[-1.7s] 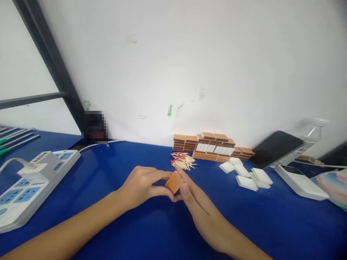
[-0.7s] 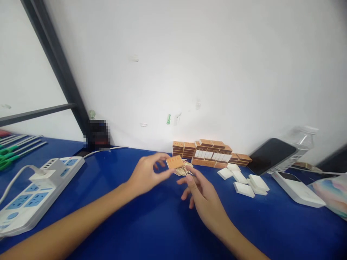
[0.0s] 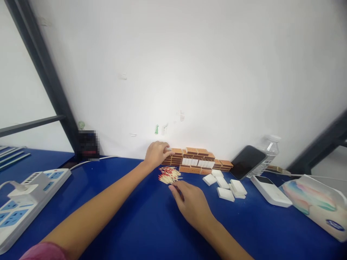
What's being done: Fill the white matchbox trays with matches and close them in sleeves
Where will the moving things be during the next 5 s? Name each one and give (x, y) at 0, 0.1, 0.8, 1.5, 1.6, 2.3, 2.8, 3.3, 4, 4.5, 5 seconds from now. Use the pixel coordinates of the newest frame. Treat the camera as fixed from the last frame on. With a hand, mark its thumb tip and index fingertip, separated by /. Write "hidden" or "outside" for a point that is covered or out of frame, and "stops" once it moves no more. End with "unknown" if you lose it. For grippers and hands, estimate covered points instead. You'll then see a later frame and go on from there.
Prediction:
white matchbox tray: (209, 179) (209, 179) (209, 179) (209, 179) (209, 179) (208, 181) (208, 181) (206, 180) (159, 210) (157, 204) (156, 200)
left hand: (173, 152)/(169, 149) (172, 151)/(165, 149) (164, 155)/(160, 150) (142, 180)/(144, 178) (144, 183)/(146, 181) (147, 187)/(149, 185) (148, 190)/(150, 187) (149, 191)/(151, 188) (156, 220)/(155, 206) (154, 213)/(153, 201) (153, 208)/(152, 199)
right hand: (172, 186)/(171, 190) (173, 185)/(173, 192) (182, 178)/(182, 186) (208, 172)/(215, 176) (204, 176)/(210, 179) (211, 177)/(215, 181) (203, 181)/(210, 184) (206, 182)/(210, 185) (169, 186)/(173, 188) (163, 180)/(168, 182) (166, 189)/(171, 192)

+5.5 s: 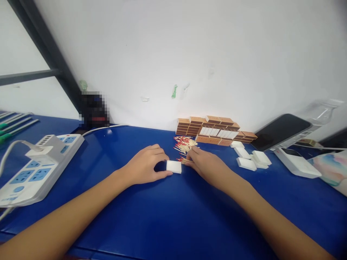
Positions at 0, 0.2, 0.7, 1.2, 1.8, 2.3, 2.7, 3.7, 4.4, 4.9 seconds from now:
small bunch of red-tipped matches: (183, 160) (185, 159) (184, 160) (177, 170) (177, 171) (177, 171) (177, 171) (177, 171) hidden hidden
small bunch of red-tipped matches: hidden hidden hidden hidden (187, 160) (186, 161) (186, 161) (192, 156) (177, 170) hidden
left hand: (172, 173)/(170, 165) (172, 173)/(170, 165) (174, 174)/(172, 165) (176, 177)/(171, 168) (176, 177)/(172, 168) (175, 177)/(172, 168) (174, 175)/(171, 167) (175, 175)/(171, 167) (175, 178)/(169, 168) (166, 172)/(165, 172)
right hand: (185, 162)/(189, 161) (189, 162)/(193, 161) (187, 161)/(189, 164) (185, 170)/(185, 171) (191, 161)/(194, 161) (189, 161)/(194, 163) (190, 161)/(193, 164) (194, 157)/(196, 159) (183, 171)/(184, 174) (181, 170)/(182, 173)

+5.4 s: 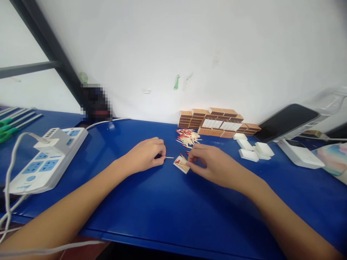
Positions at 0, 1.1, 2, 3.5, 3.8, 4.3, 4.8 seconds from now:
single red-tipped match: (169, 157) (175, 155) stops
left hand: (163, 158)/(162, 160) (169, 154)/(168, 157) (169, 152)/(168, 155) (170, 152)/(168, 154) (170, 152)/(168, 155) stops
right hand: (189, 163)/(192, 168) (196, 167)/(196, 169) (188, 164)/(194, 167) (188, 157)/(187, 156) (190, 157)/(189, 160) (195, 152)/(195, 157) (186, 159)/(184, 162)

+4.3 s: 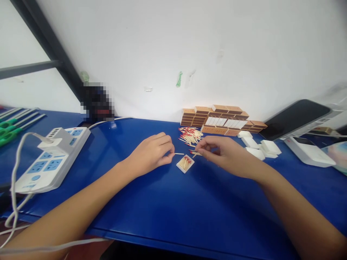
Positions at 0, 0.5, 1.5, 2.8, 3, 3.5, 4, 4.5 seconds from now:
single red-tipped match: (179, 154) (179, 154) (178, 159) (180, 164) hidden hidden hidden hidden
red-tipped matches: (195, 153) (194, 153) (193, 153) (192, 153) (192, 153) (184, 160) (183, 164) hidden
left hand: (173, 153)/(172, 156) (174, 153)/(172, 156) (174, 156)/(176, 154) (185, 171)/(172, 168) (174, 164)/(183, 156) (180, 173)/(180, 163) (181, 173)/(178, 162) (181, 170)/(177, 160)
right hand: (198, 151)/(198, 155) (189, 158)/(187, 161) (197, 152)/(193, 155) (195, 153)/(198, 156) (195, 153)/(197, 157) (190, 159)/(192, 163) (189, 159)/(191, 160) (193, 148)/(197, 150)

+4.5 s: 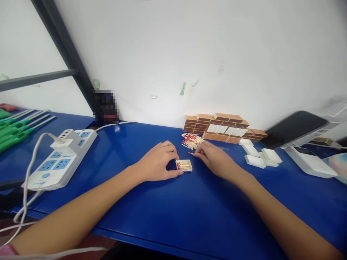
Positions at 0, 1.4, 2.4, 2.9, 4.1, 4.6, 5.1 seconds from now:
white matchbox tray: (184, 165) (183, 166) (184, 168) (181, 163) stops
left hand: (183, 174)/(179, 163) (183, 173)/(179, 164) (183, 176)/(180, 166) (179, 169)/(176, 161) (177, 167)/(174, 159) stops
right hand: (195, 152)/(198, 155) (186, 165)/(186, 168) (186, 168)/(187, 171) (187, 147)/(186, 147) (188, 150)/(189, 154) stops

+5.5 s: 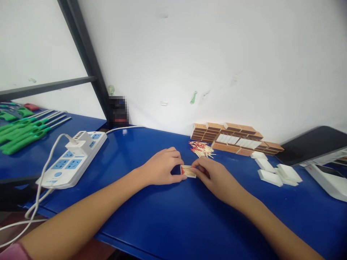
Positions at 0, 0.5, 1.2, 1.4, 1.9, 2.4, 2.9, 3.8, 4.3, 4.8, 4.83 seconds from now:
white matchbox tray: (188, 171) (185, 165) (186, 165) (187, 167) (188, 170) (190, 173) (189, 172) (190, 174) (191, 171) (193, 166) (192, 166)
red-tipped matches: hidden hidden (196, 154) (196, 154) (188, 167) (189, 171) (189, 171) (190, 173) hidden hidden hidden
left hand: (187, 179)/(185, 170) (186, 172)/(181, 165) (185, 172)/(182, 165) (186, 173)/(182, 166) (188, 176)/(184, 168) (188, 179)/(186, 170) (187, 179)/(187, 169) (189, 180)/(190, 171) (190, 178)/(189, 168) stops
right hand: (193, 169)/(194, 173) (206, 156)/(207, 159) (199, 156)/(201, 160) (199, 157)/(201, 160) (194, 169)/(195, 172) (193, 171)/(192, 174) (195, 171)/(193, 174) (194, 173)/(192, 177) (230, 148)/(228, 151) unknown

